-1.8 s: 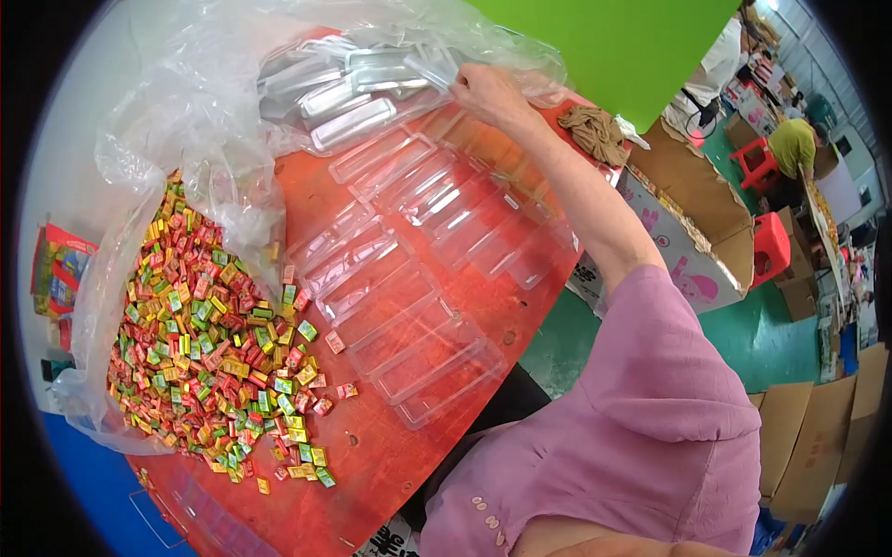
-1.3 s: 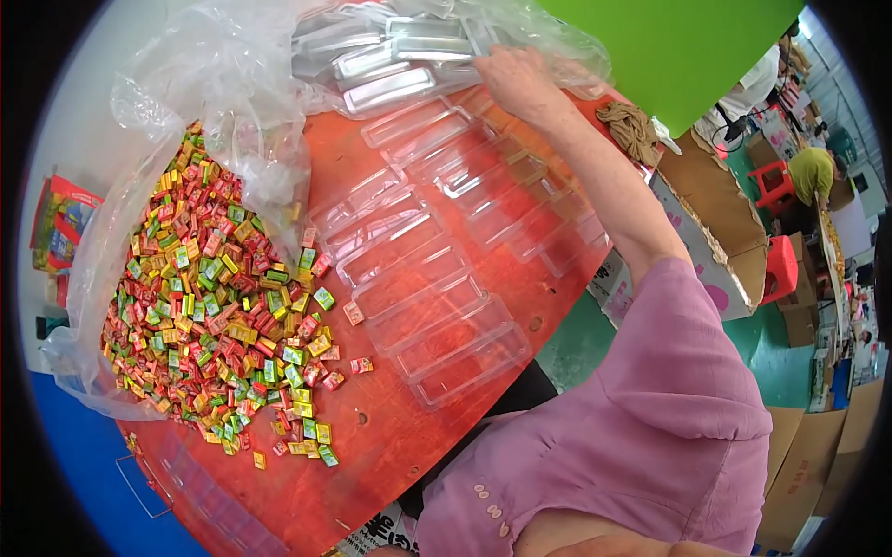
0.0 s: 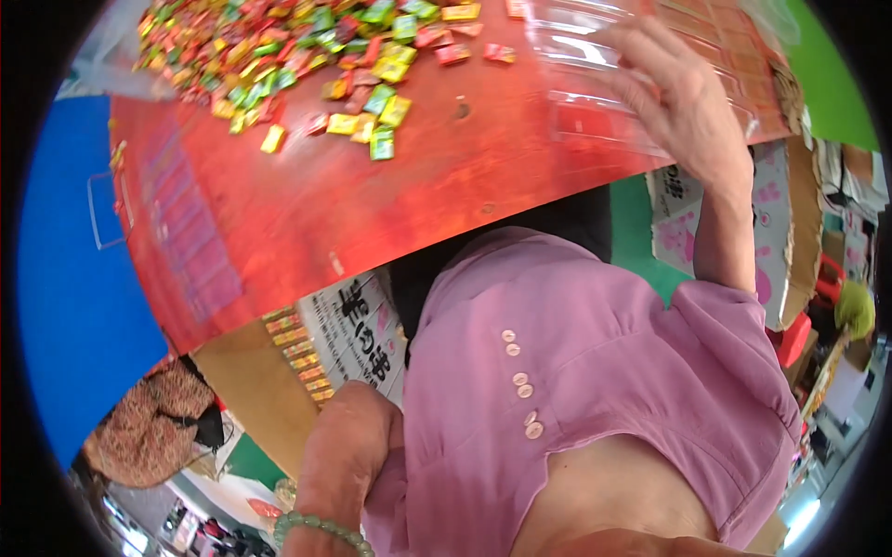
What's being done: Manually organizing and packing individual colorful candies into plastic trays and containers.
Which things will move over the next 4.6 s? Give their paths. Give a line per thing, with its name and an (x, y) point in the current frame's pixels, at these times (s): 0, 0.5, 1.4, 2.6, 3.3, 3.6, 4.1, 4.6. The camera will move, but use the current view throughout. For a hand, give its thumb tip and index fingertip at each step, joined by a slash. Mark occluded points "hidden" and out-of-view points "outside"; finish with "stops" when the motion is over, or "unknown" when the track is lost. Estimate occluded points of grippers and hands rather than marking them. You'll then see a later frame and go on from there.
green wrapped candy: (382, 143) (382, 143) (382, 143) (382, 143) (380, 161) (371, 189) (348, 230) (348, 230)
orange-yellow wrapped candy: hidden (350, 139) (350, 139) (350, 139) (372, 130) (372, 162) (350, 204) (350, 204)
green and blue wrapped candy: hidden (372, 108) (372, 108) (372, 108) (372, 108) (370, 142) (352, 175) (352, 175)
yellow wrapped candy: hidden hidden hidden hidden hidden (349, 153) (328, 166) (328, 166)
yellow wrapped candy: (396, 110) (396, 110) (396, 110) (396, 110) (394, 116) (395, 132) (397, 157) (397, 157)
yellow wrapped candy: hidden hidden hidden hidden (332, 106) (330, 136) (320, 143) (320, 143)
right hand: (615, 70)/(609, 28) (406, 183)/(398, 161) (780, 100)/(786, 96) (797, 113)/(798, 112) (405, 89)/(382, 68) (416, 125)/(378, 101) (408, 110)/(381, 94) (414, 122)/(418, 105)

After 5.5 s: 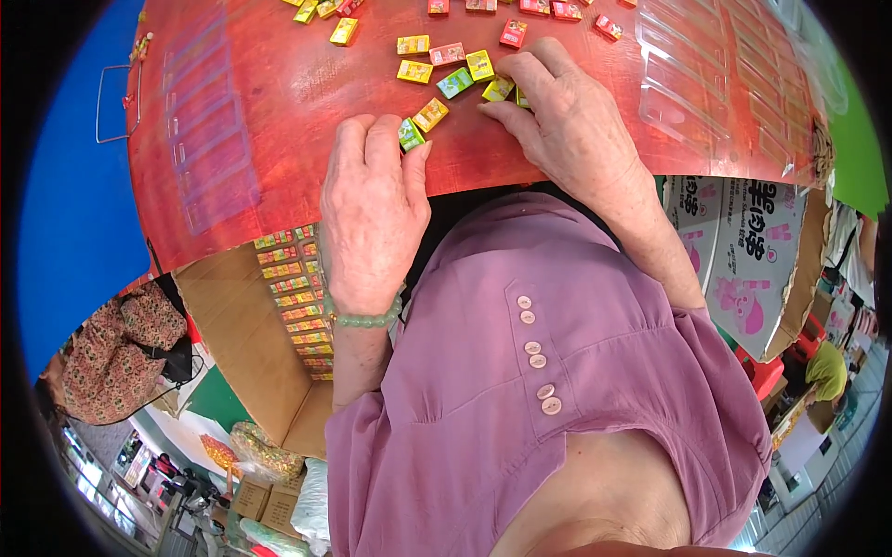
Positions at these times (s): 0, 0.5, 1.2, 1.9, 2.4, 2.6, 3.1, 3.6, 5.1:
green wrapped candy: (410, 134) (401, 121) (401, 109) (409, 102) (389, 63) (399, 57) (411, 67) (410, 102) (200, 212)
orange-yellow wrapped candy: (431, 114) (431, 114) (466, 81) (452, 90) (480, 58) (478, 62) (474, 74) (470, 86) hidden
green and blue wrapped candy: (454, 84) (454, 84) (454, 84) (427, 91) (459, 54) (461, 48) (453, 62) (448, 89) (217, 198)
yellow wrapped candy: (414, 71) (414, 71) (414, 71) (414, 71) (414, 71) (412, 42) (428, 56) (432, 96) (208, 200)
yellow wrapped candy: (498, 89) (478, 107) (490, 86) hidden hidden hidden hidden hidden hidden
yellow wrapped candy: (479, 65) (476, 62) (481, 14) stops
left hand: (422, 149)/(395, 124) (401, 137)/(388, 110) (400, 127)/(388, 98) (416, 116)/(412, 81) (400, 75)/(381, 52) (419, 67)/(393, 35) (427, 74)/(418, 47) (423, 115)/(416, 77) (210, 215)/(198, 193)
right hand: (497, 108)/(506, 71) (484, 125)/(477, 93) (475, 105)/(480, 71) (455, 103)/(440, 67) (476, 70)/(474, 41) (480, 60)/(478, 32) (475, 72)/(468, 42) (477, 97)/(463, 66) (233, 199)/(230, 174)

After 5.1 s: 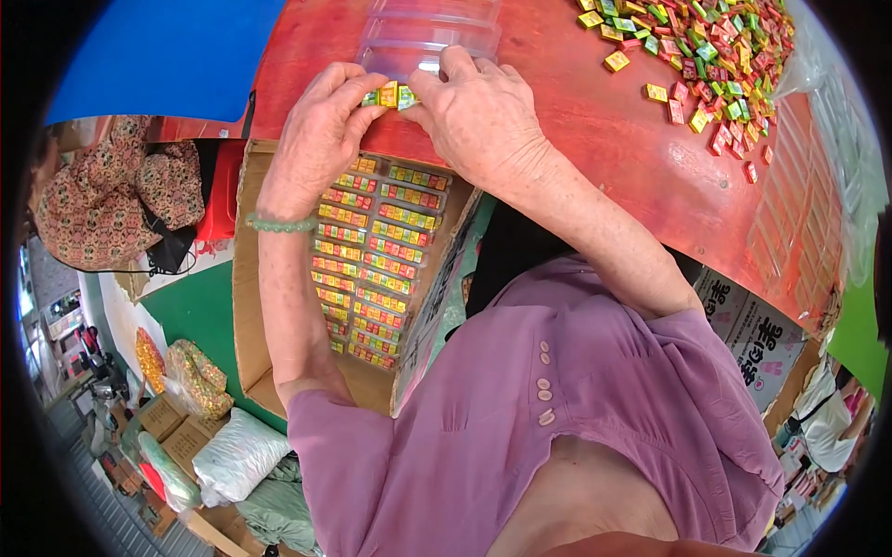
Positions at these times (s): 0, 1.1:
green wrapped candy: (371, 97) (408, 98)
green and blue wrapped candy: (406, 97) (442, 108)
yellow wrapped candy: (389, 93) (427, 102)
left hand: (376, 109)/(382, 79) (416, 150)/(384, 80)
right hand: (415, 112)/(432, 87) (456, 175)/(454, 97)

